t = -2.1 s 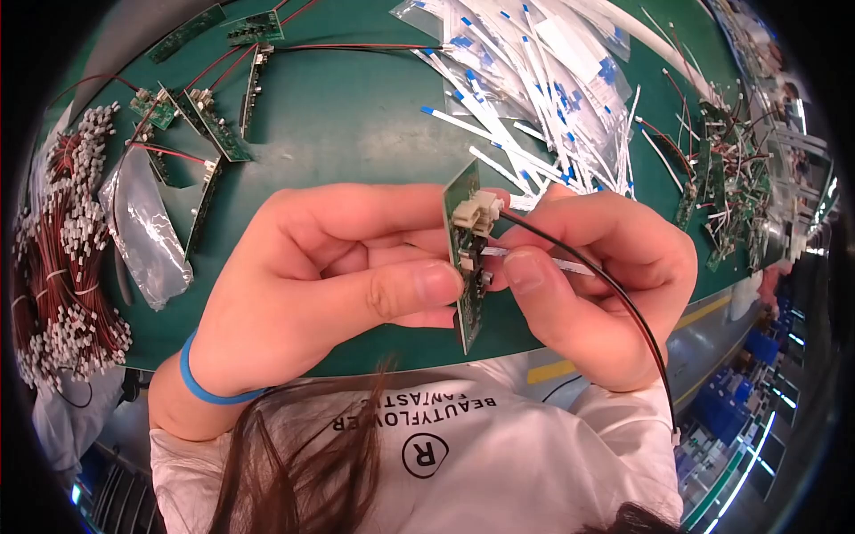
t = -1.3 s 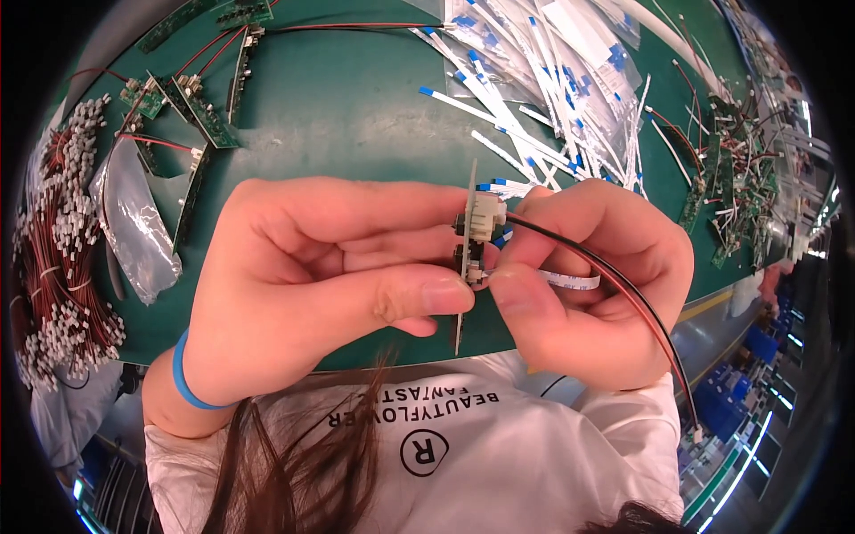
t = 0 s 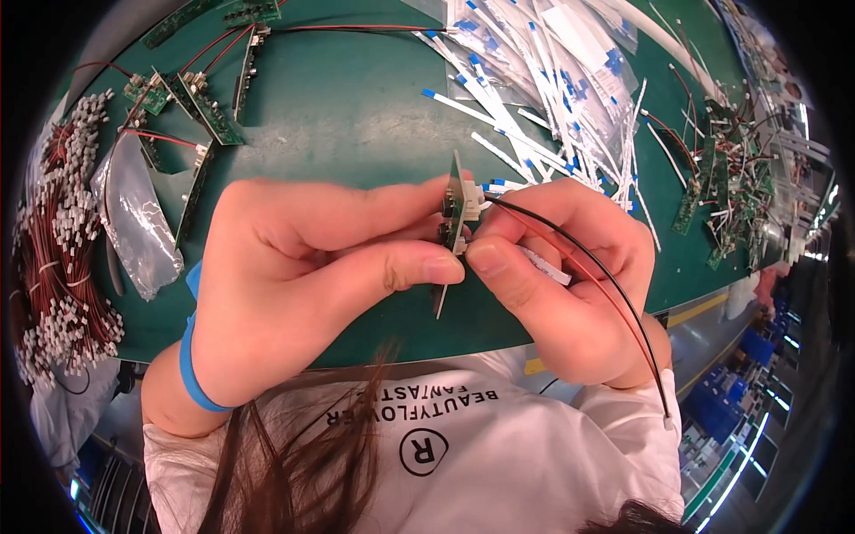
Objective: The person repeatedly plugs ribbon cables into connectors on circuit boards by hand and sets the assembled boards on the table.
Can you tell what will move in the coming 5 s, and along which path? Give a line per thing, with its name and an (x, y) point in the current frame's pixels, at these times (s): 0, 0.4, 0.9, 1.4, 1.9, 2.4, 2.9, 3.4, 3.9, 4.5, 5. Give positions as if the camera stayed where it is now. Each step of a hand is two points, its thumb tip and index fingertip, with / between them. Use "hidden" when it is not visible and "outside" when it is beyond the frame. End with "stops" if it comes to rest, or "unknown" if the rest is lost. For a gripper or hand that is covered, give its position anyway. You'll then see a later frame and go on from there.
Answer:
green circuit board with red and black wires: (452, 234) (449, 228) (453, 235) (439, 297) (452, 312) (444, 314) (440, 311) (443, 316) (452, 292) (486, 250) (488, 256)
white ribbon cable with blue tips: (554, 272) (552, 257) (562, 253) (502, 259) (484, 288) (472, 286) hidden hidden hidden (605, 304) (600, 308)
left hand: (432, 265)/(447, 186) (420, 261)/(439, 178) (433, 262)/(443, 161) (442, 263)/(459, 238) (457, 291)/(465, 258) (449, 303)/(457, 275) (455, 297)/(455, 282) (447, 291)/(458, 298) (450, 276)/(470, 258) (445, 339)/(477, 201) (460, 334)/(469, 201)
right hand: (484, 272)/(489, 235) (477, 253)/(484, 220) (501, 275)/(499, 223) (533, 270)/(535, 246) (524, 308)/(519, 288) (524, 292)/(506, 297) (515, 294)/(501, 289) (520, 297)/(506, 293) (525, 259)/(508, 253) (516, 331)/(548, 261) (503, 335)/(543, 272)

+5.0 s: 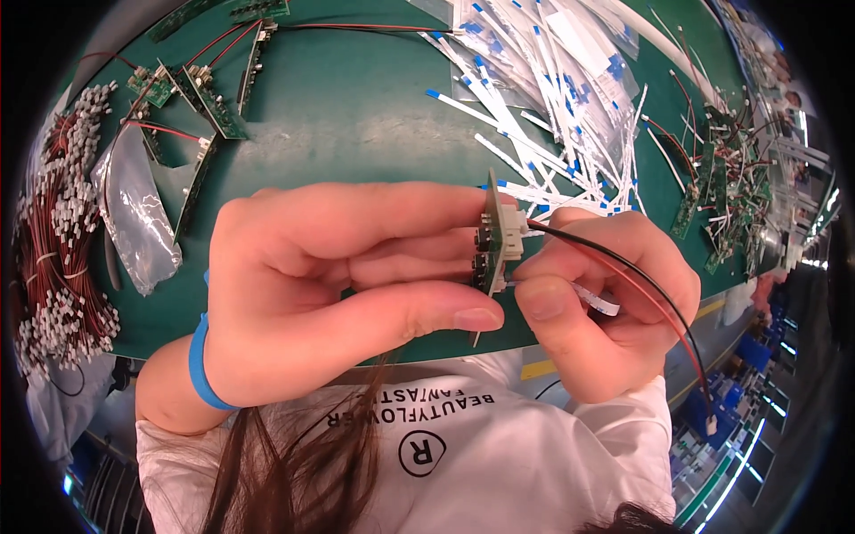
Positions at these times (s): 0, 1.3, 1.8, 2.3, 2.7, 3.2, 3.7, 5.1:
green circuit board with red and black wires: (492, 251) (480, 248) (476, 250) (478, 249) (481, 257) (471, 250) (440, 238) (443, 296)
white ribbon cable with blue tips: (601, 304) (594, 302) (588, 308) (596, 282) (595, 271) (585, 281) (588, 246) hidden
left hand: (464, 328)/(473, 198) (446, 298)/(459, 197) (458, 307)/(466, 225) (470, 294)/(469, 195) (449, 305)/(466, 192) (449, 291)/(465, 205) (425, 230)/(445, 171) (429, 289)/(479, 267)
right hand: (506, 330)/(545, 269) (502, 324)/(534, 269) (500, 324)/(527, 274) (518, 307)/(527, 263) (531, 294)/(529, 258) (504, 287)/(514, 256) (525, 240)/(528, 222) (540, 220)/(519, 189)

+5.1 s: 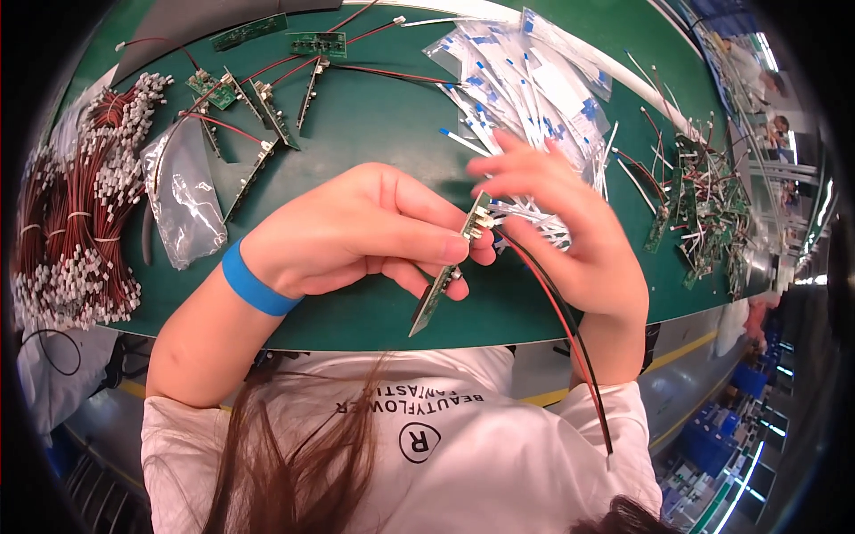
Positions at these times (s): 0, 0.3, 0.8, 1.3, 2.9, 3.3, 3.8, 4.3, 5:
green circuit board with red and black wires: (452, 264) (451, 262) (475, 235) (483, 242) (465, 237) (475, 232) (473, 235) (471, 234) (469, 224)
white ribbon cable with blue tips: hidden (521, 220) (547, 246) (548, 253) (532, 242) (541, 228) (536, 236) (533, 238) (540, 227)
left hand: (443, 254)/(477, 248) (448, 248)/(476, 241) (455, 231)/(479, 192) (462, 271)/(473, 210) (443, 253)/(459, 210) (456, 254)/(468, 195) (461, 263)/(466, 204) (460, 259)/(466, 204) (455, 235)/(464, 182)
right hand: (520, 219)/(504, 195) (501, 229)/(495, 227) (527, 271)/(529, 249) (511, 270)/(517, 257) (493, 247)/(501, 216) (520, 242)/(517, 208) (502, 243)/(500, 227) (494, 242)/(493, 223) (509, 235)/(511, 209)

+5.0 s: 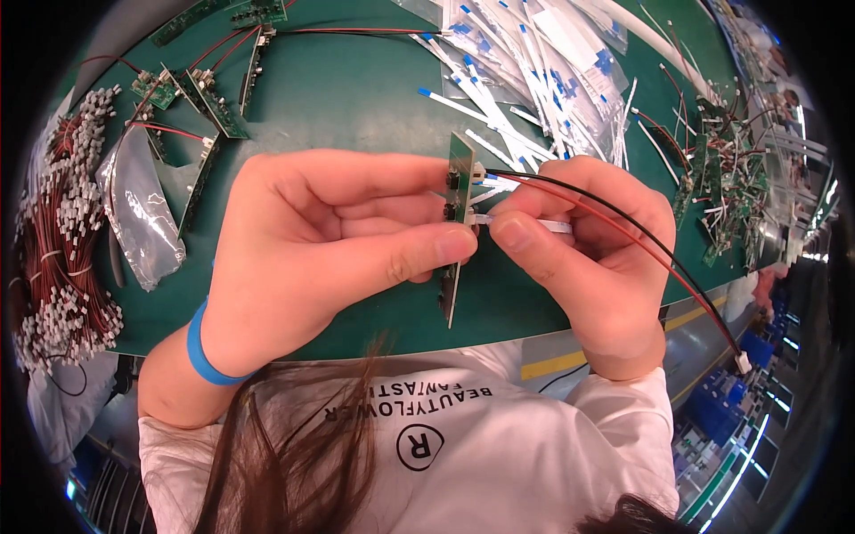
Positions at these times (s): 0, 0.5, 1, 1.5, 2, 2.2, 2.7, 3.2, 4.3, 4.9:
green circuit board with red and black wires: (457, 220) (421, 218) (425, 213) (445, 222) (455, 231) (467, 222) (479, 230) (477, 235) (461, 230) (468, 231)
white ribbon cable with blue tips: (557, 227) (498, 180) (468, 176) (486, 183) (535, 190) (526, 235) (567, 251) (564, 251) (544, 248) (551, 245)
left hand: (437, 241)/(449, 161) (387, 138)/(454, 146) (397, 155)/(446, 151) (430, 209)/(459, 167) (438, 231)/(466, 167) (444, 261)/(475, 177) (461, 292)/(477, 187) (442, 286)/(464, 193) (446, 271)/(453, 195) (453, 276)/(461, 185)
right hand: (513, 240)/(516, 199) (543, 198)/(541, 183) (500, 216)/(498, 185) (514, 195)/(507, 173) (535, 211)/(537, 184) (531, 245)/(533, 221) (519, 265)/(541, 250) (516, 266)/(535, 255) (492, 257)/(494, 219) (509, 261)/(516, 243)

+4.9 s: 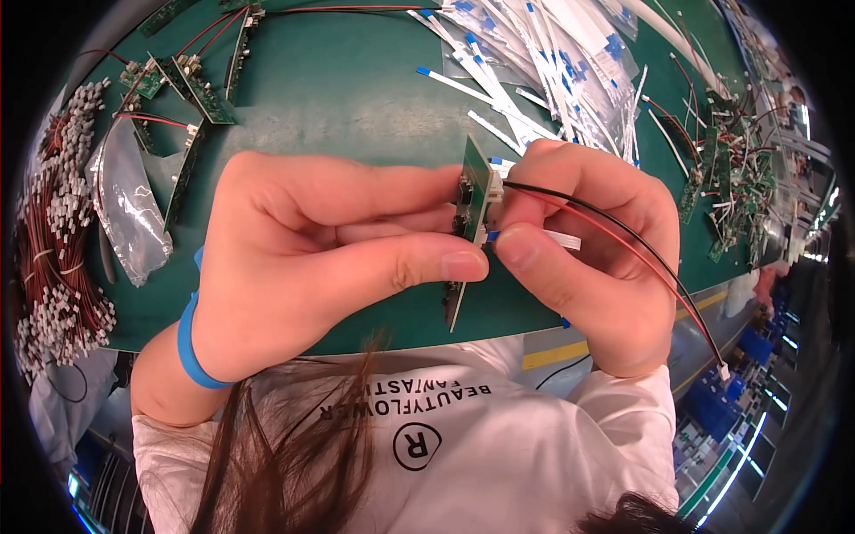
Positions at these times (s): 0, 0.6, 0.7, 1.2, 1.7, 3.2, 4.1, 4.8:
green circuit board with red and black wires: (469, 223) (461, 219) (456, 213) (413, 174) (405, 286) (586, 228) (558, 172) (510, 162)
white ribbon cable with blue tips: (564, 240) (571, 244) (568, 236) (541, 51) outside (618, 399) (611, 314) (508, 215)
left hand: (452, 275)/(462, 170) (441, 259)/(450, 168) (439, 256)/(451, 175) (365, 74)/(459, 93) (354, 157)/(504, 188) (452, 315)/(511, 166) (461, 350)/(468, 109) (461, 267)/(469, 171)
right hand: (516, 258)/(524, 237) (501, 245)/(509, 236) (498, 235)/(506, 226) (699, 51)/(579, 35) (663, 46)/(570, 35) (677, 211)/(605, 171) (559, 256)/(562, 211) (530, 217)/(527, 216)

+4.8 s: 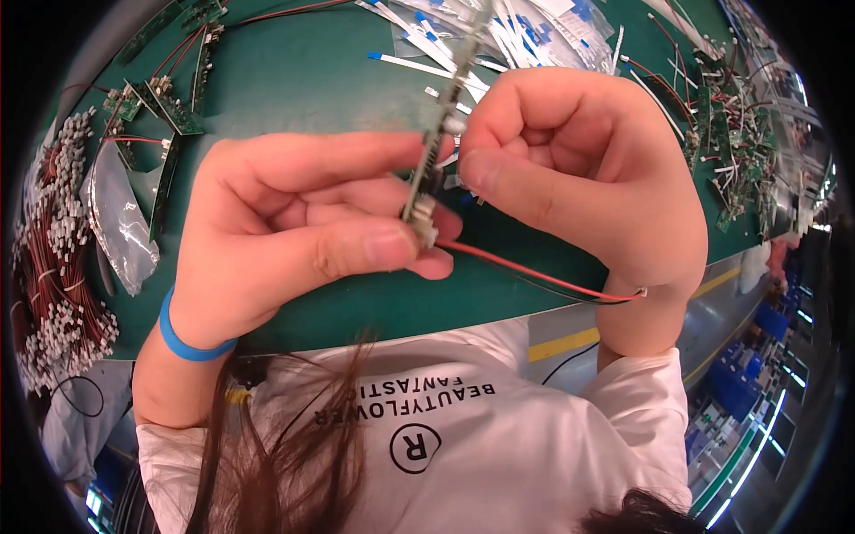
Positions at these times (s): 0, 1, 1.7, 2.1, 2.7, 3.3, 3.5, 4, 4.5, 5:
green circuit board with red and black wires: (445, 120) (318, 184) (345, 182) (373, 184) (372, 173) (362, 134) (355, 121) (752, 116) hidden hidden
white ribbon cable with blue tips: (454, 179) (466, 204) (462, 226) (457, 228) (523, 193) (546, 170) (544, 135) hidden hidden hidden
left hand: (387, 235)/(414, 141) (427, 354)/(426, 158) (421, 355)/(418, 210) (428, 363)/(427, 214) (415, 315)/(424, 184) (412, 295)/(421, 142) (399, 284)/(426, 135) (219, 53)/(229, 51) (196, 19)/outside unknown
right hand: (478, 178)/(476, 178) (488, 215)/(520, 180) (471, 239)/(521, 209) (487, 228)/(505, 215) (487, 212)/(491, 205) (454, 184)/(475, 178) (481, 164)/(493, 165) (780, 119)/(770, 109) unknown

